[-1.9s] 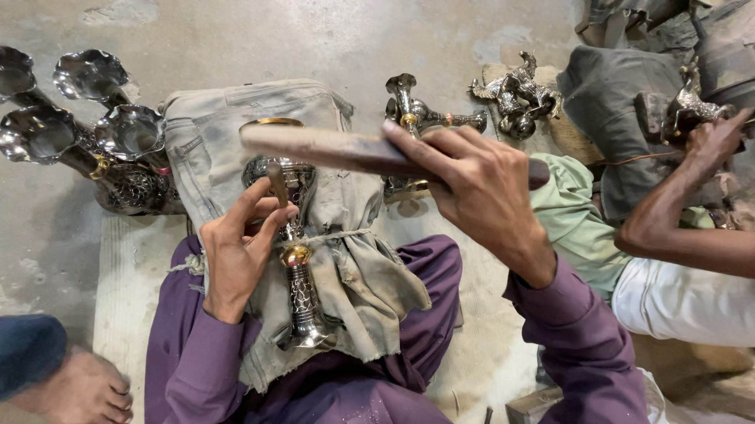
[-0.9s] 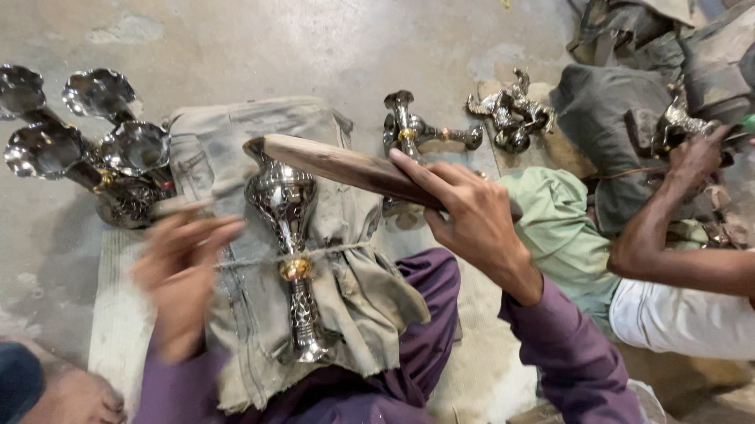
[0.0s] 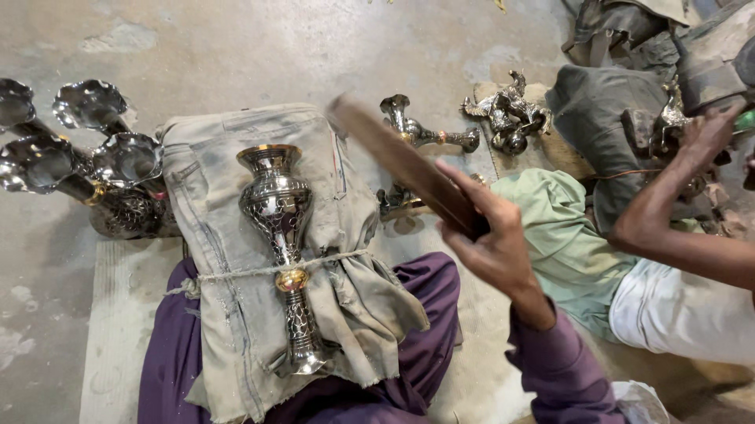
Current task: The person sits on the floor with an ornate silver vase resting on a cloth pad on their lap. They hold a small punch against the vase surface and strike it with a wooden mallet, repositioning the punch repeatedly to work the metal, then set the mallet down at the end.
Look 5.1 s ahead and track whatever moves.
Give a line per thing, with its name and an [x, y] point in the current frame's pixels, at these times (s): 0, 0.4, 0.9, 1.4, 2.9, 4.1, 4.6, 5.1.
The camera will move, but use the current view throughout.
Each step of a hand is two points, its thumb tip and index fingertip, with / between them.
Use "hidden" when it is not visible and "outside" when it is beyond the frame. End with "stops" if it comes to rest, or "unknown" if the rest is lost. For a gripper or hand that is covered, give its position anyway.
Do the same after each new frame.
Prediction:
flat wooden mallet stick: [415, 172] [419, 261] [375, 173] [389, 173] [387, 184] [372, 174] [370, 164] [374, 178]
small metal punch: [70, 249] [22, 262] [265, 213] [270, 212] [275, 215] [277, 211] stops
right hand: [443, 226]/[442, 175] [354, 301]/[366, 282] [400, 228]/[402, 169] [408, 174]/[379, 138] [412, 194]/[389, 156] [423, 192]/[400, 156] [427, 196]/[402, 155] [427, 198]/[404, 158]

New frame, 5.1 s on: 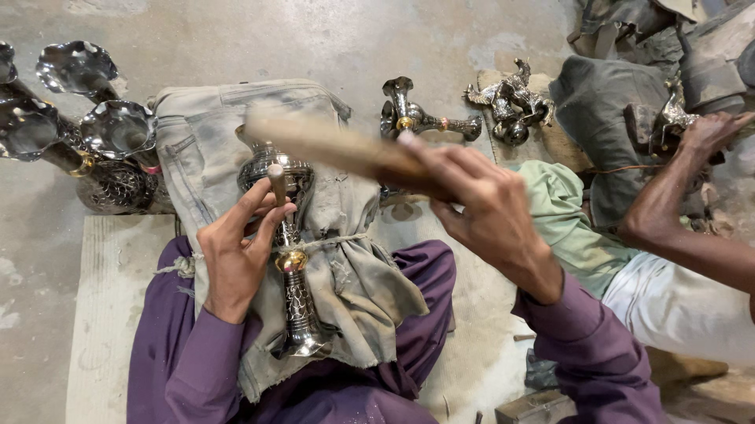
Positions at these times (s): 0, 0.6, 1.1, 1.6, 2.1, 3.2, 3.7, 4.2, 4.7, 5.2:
flat wooden mallet stick: [377, 160] [408, 166] [344, 124] [346, 111] [421, 244] [382, 262] [362, 173] [357, 151] [369, 156] [398, 172]
small metal punch: [280, 188] [267, 189] [269, 186] [270, 183] [221, 235] [232, 220] [266, 198] stops
left hand: [279, 208]/[269, 174] [277, 203]/[259, 173] [279, 203]/[260, 171] [279, 204]/[259, 175] [254, 240]/[227, 219] [260, 236]/[229, 207] [282, 211]/[258, 183] stops
right hand: [430, 184]/[410, 141] [427, 171]/[392, 136] [416, 154]/[386, 113] [409, 158]/[387, 109] [350, 285]/[363, 269] [359, 306]/[372, 288] [381, 238]/[391, 191] [403, 184]/[383, 133] [403, 175]/[376, 132] [412, 180]/[378, 137]

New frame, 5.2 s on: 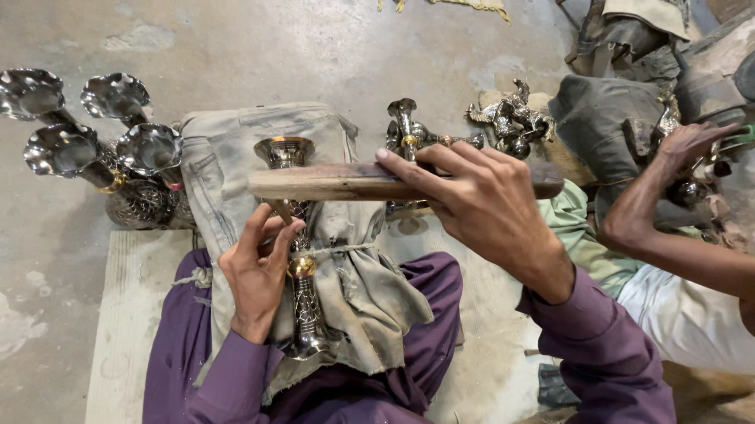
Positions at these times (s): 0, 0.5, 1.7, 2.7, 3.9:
flat wooden mallet stick: [401, 183] [393, 175] [410, 177] [393, 159] [405, 183]
right hand: [415, 191]/[382, 150] [416, 189]/[393, 151] [430, 184]/[392, 149] [430, 184]/[401, 138] [425, 183]/[399, 154]

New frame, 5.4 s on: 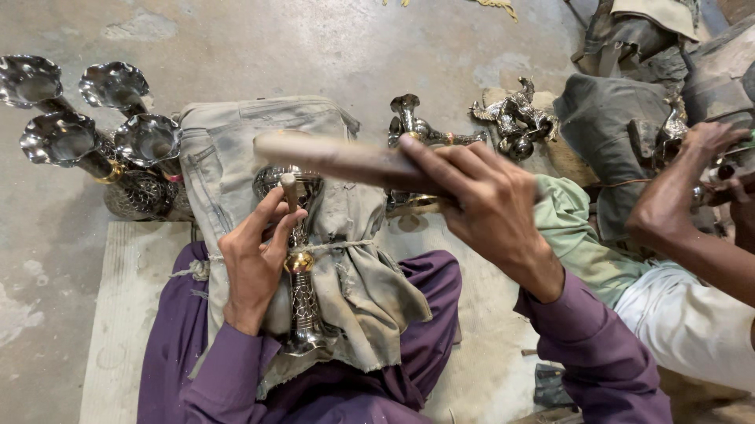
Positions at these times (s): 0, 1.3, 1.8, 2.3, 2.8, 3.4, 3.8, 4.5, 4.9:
flat wooden mallet stick: [392, 168] [339, 147] [347, 152] [328, 307] [287, 362] [407, 213] [372, 169] [364, 149] [383, 159]
small metal punch: [291, 196] [275, 199] [276, 200] [227, 261] [241, 266] [269, 200] [280, 196] stops
left hand: [295, 214]/[282, 183] [294, 213]/[267, 188] [294, 213]/[271, 187] [267, 273]/[237, 251] [274, 272]/[243, 256] [285, 218]/[268, 187] [292, 218]/[271, 186] stops
right hand: [432, 182]/[405, 148] [397, 163]/[368, 124] [406, 170]/[376, 134] [349, 343]/[348, 302] [337, 365]/[317, 331] [376, 274]/[385, 248] [406, 201]/[393, 151] [395, 165]/[368, 124] [402, 169]/[373, 125]

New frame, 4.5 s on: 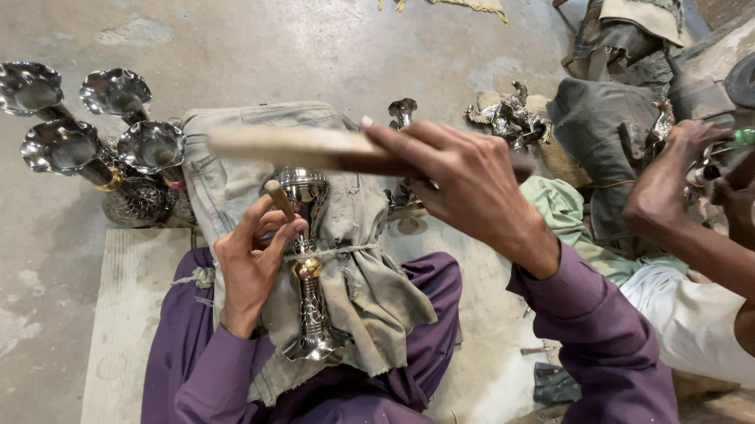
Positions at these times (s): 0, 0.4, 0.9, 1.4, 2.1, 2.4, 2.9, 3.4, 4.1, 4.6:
flat wooden mallet stick: [368, 154] [387, 164] [390, 159] [369, 143] [374, 151] [394, 168] [358, 138] [367, 146] [454, 222] [377, 212]
small metal punch: [283, 203] [284, 202] [287, 202] [288, 201] [291, 199] [292, 199] [275, 200] [281, 196] [321, 196] [343, 209]
left hand: [295, 223]/[274, 191] [296, 225]/[273, 192] [296, 223]/[277, 193] [296, 223]/[281, 190] [297, 222]/[283, 188] [297, 223]/[284, 188] [293, 218]/[269, 190] [294, 217]/[274, 189] [310, 215]/[323, 178] [322, 224]/[343, 195]
right hand: [399, 170]/[372, 129] [406, 173]/[378, 131] [411, 169]/[383, 128] [422, 172]/[392, 131] [429, 182]/[400, 136] [428, 182]/[401, 140] [416, 161]/[381, 123] [412, 165]/[381, 124] [388, 271]/[397, 265] [399, 239]/[402, 216]

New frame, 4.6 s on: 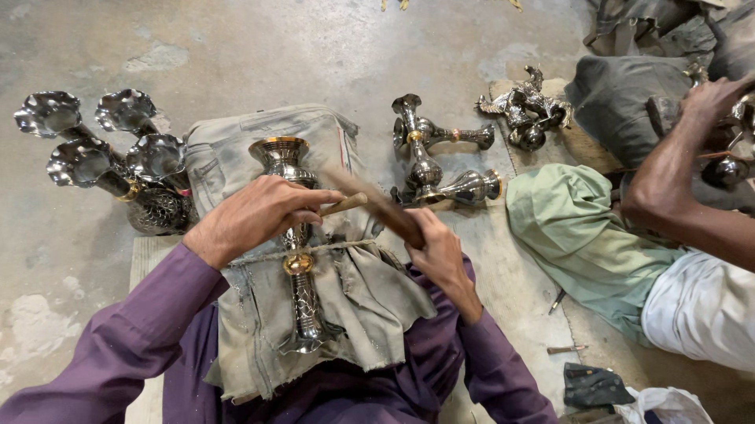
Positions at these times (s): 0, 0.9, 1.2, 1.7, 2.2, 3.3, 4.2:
flat wooden mallet stick: [383, 210] [417, 200] [420, 185] [395, 187] [337, 141] [394, 171] [449, 201]
small metal punch: [342, 206] [332, 202] [327, 197] [282, 196] [279, 197] [331, 192] [344, 211]
left hand: [321, 222]/[342, 192] [314, 219]/[331, 191] [313, 217]/[321, 184] [296, 209]/[274, 179] [294, 211]/[269, 183] [319, 211]/[327, 176] [322, 226]/[345, 194]
right hand: [407, 235]/[409, 212] [419, 225]/[421, 208] [430, 215]/[432, 191] [418, 198]/[404, 162] [399, 156]/[371, 124] [417, 204]/[415, 175] [415, 223]/[419, 209]

